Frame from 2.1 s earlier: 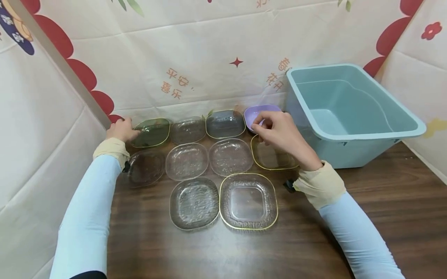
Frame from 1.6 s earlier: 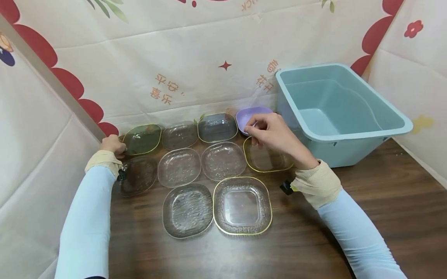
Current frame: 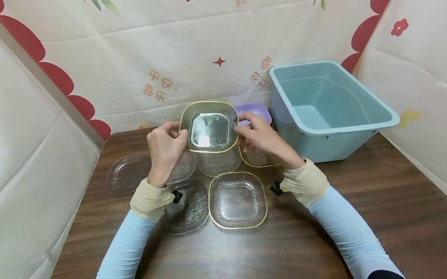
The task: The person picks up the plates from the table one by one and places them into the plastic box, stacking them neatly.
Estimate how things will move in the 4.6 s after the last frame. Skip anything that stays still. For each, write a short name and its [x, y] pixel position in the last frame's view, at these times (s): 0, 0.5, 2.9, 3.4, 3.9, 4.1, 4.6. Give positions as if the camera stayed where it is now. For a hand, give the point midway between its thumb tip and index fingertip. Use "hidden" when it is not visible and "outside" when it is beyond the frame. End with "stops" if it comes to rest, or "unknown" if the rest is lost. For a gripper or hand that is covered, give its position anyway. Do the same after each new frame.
green gold-rimmed plate: [210, 127] [220, 130] [307, 113] [309, 115] stops
left hand: [189, 126] [198, 128] [201, 131] stops
right hand: [242, 124] [250, 122] [325, 110] [326, 108] unknown

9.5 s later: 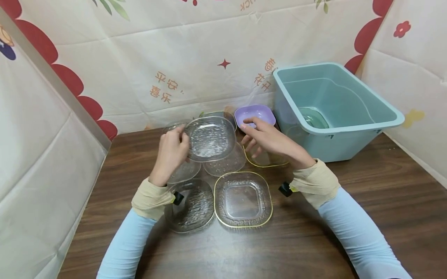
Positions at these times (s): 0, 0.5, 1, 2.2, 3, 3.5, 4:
clear textured plate: [209, 139] [225, 146] [227, 144] [257, 109] [324, 56] [324, 70] [319, 106]
left hand: [191, 128] [208, 134] [212, 133] [207, 126] [209, 129] stops
right hand: [248, 125] [247, 135] [250, 131] [283, 100] [352, 51] [349, 62] [335, 96]

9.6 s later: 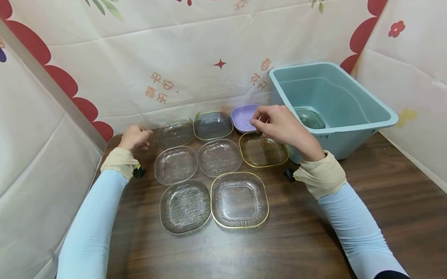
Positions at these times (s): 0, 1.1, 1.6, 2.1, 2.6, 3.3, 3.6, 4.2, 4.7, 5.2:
clear textured plate: [175, 134] [173, 133] [171, 128] [182, 127] [206, 131] [225, 136] [230, 139] [234, 138] [249, 125] [262, 113]
left hand: [159, 133] [162, 133] [160, 133] [169, 127] [189, 131] [208, 135] [211, 138] [209, 131] stops
right hand: [260, 124] [258, 125] [257, 126] [257, 126] [254, 126] [248, 126] [251, 125] [253, 122] [269, 108] [285, 98]

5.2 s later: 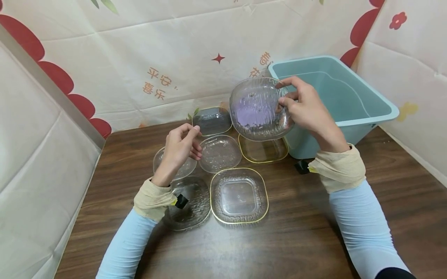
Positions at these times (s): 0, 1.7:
clear textured plate: [262, 109] [318, 69]
right hand: [285, 93] [343, 54]

